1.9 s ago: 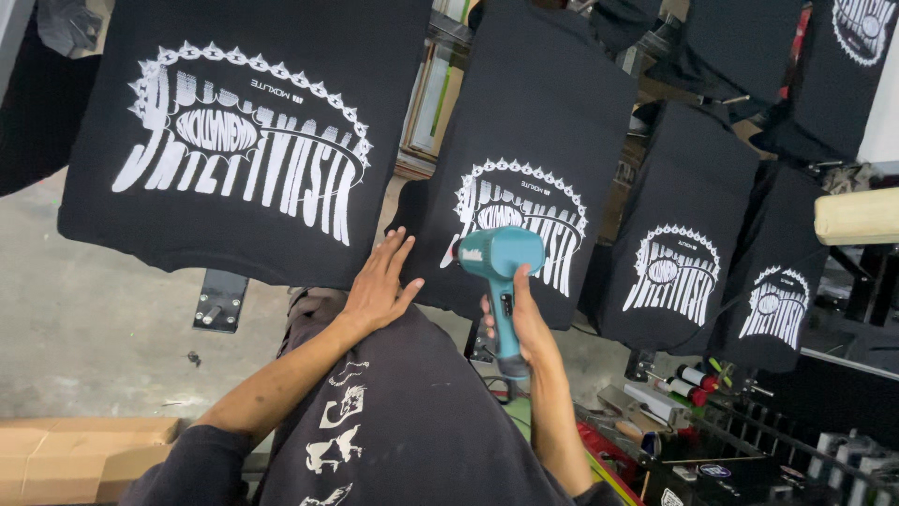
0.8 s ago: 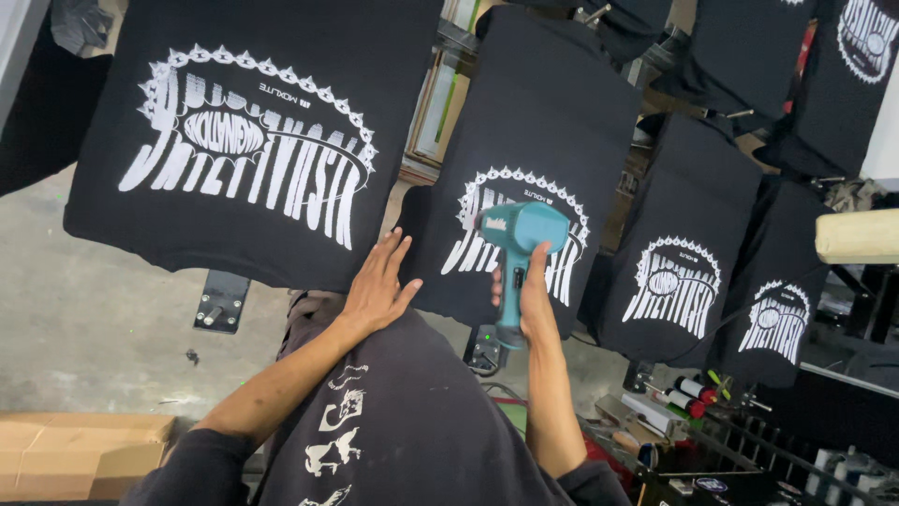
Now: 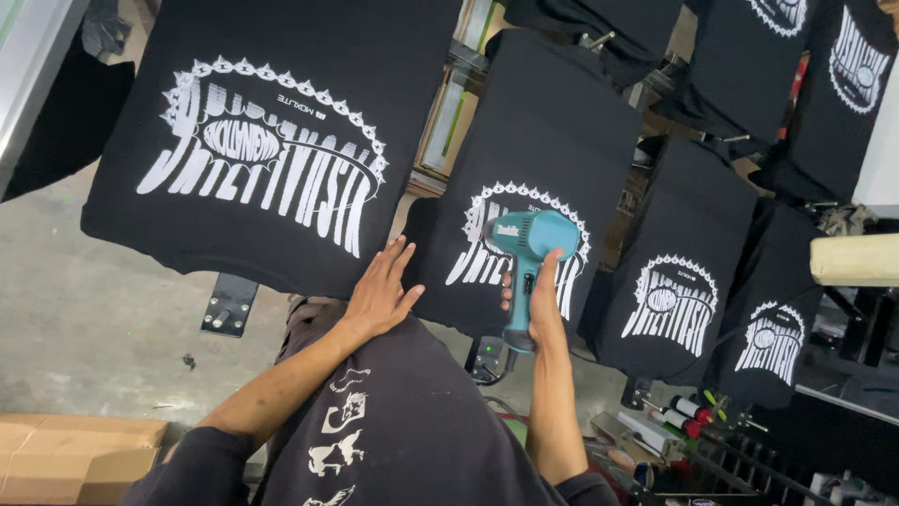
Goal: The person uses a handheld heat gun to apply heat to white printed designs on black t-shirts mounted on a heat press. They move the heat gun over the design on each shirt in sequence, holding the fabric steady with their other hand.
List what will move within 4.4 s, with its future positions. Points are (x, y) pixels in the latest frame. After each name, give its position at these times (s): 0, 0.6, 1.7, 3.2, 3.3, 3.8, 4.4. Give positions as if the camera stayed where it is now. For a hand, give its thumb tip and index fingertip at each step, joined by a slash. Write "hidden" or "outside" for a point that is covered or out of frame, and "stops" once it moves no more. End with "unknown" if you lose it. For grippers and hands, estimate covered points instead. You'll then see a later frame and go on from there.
teal heat gun: (534, 250) (540, 227) (555, 239) (550, 262) (548, 261) (552, 272) (557, 258)
left hand: (422, 287)/(413, 245) (425, 288)/(415, 246) (427, 287)/(419, 246) (435, 303)/(435, 267) stops
right hand: (565, 247)/(510, 269) (573, 226)/(516, 242) (589, 238)/(531, 257) (589, 260)/(527, 280) (584, 261)/(523, 280) (585, 272)/(527, 291) (587, 261)/(530, 279)

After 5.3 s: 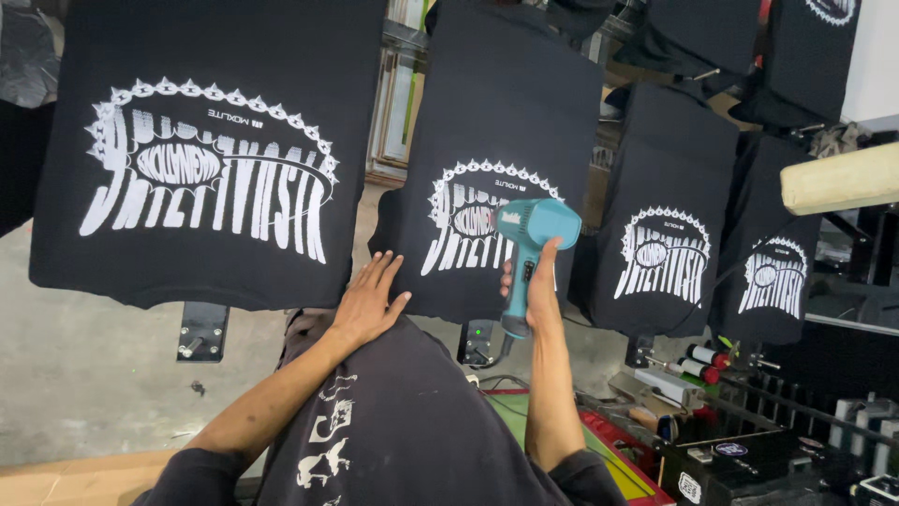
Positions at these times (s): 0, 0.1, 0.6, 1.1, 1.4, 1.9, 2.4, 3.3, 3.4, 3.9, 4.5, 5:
teal heat gun: (534, 239) (531, 249) (535, 234) (546, 241) (546, 239) (585, 187) (574, 199) (579, 200) (575, 197) (495, 194) (501, 183) (515, 176)
left hand: (408, 293)/(401, 258) (408, 294)/(400, 258) (410, 296)/(404, 260) (411, 294)/(404, 258) (411, 294)/(404, 258) (416, 297)/(412, 260) (424, 298)/(423, 261) (428, 302)/(429, 266) (426, 302)/(427, 266) (420, 296)/(419, 258) stops
right hand: (564, 238)/(510, 262) (569, 243)/(511, 270) (570, 231)/(513, 253) (578, 240)/(523, 255) (577, 239)/(523, 256) (622, 187)/(553, 203) (612, 193)/(548, 217) (613, 193)/(551, 217) (605, 190)/(549, 216) (537, 180)/(477, 221) (539, 169)/(482, 202) (555, 166)/(493, 190)

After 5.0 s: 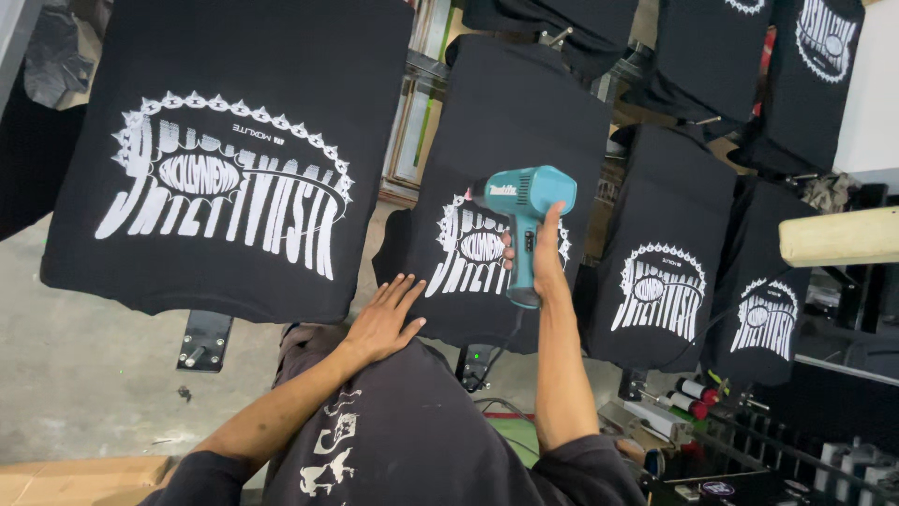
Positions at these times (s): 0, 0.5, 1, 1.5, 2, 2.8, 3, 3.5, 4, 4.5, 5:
teal heat gun: (527, 208) (539, 208) (546, 208) (557, 208) (568, 211) (583, 216) (585, 219) (595, 223) (604, 228) (612, 234) (615, 241)
right hand: (566, 201)/(503, 219) (578, 201)/(514, 219) (586, 203)/(519, 217) (595, 206)/(531, 217) (605, 209)/(541, 220) (617, 216)/(557, 227) (623, 218)/(558, 227) (631, 224)/(567, 229) (641, 226)/(577, 234) (651, 233)/(584, 238) (655, 241)/(589, 245)

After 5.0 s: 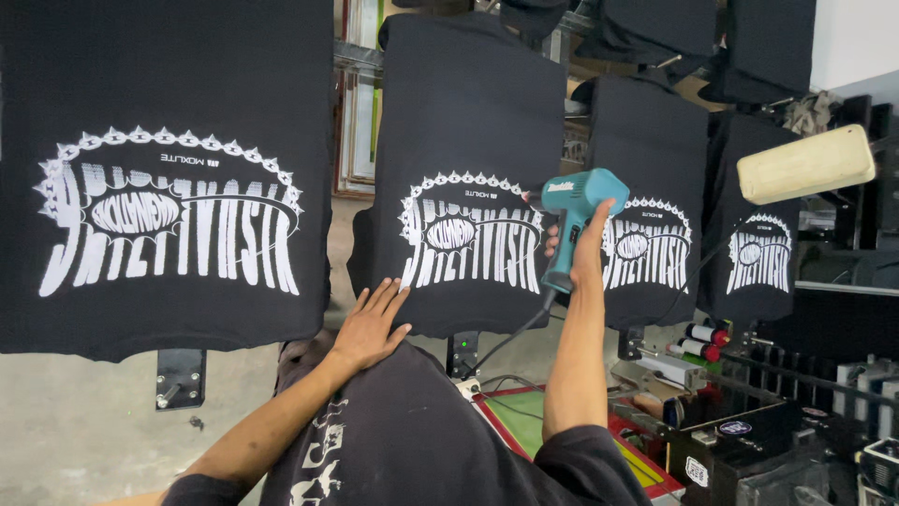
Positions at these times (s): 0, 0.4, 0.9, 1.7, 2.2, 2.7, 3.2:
teal heat gun: (579, 207) (586, 216) (591, 230) (543, 205) (572, 302) (586, 282) (584, 320)
left hand: (410, 327)/(409, 291) (412, 330)/(414, 293) (412, 332)/(415, 294) (390, 328)/(389, 284) (387, 327)/(388, 279) (429, 336)/(412, 288) (439, 352)/(420, 308)
right hand: (617, 201)/(555, 215) (619, 211)/(559, 224) (626, 225)/(566, 236) (557, 200)/(520, 219) (585, 303)/(542, 302) (607, 280)/(560, 293) (602, 322)/(563, 333)

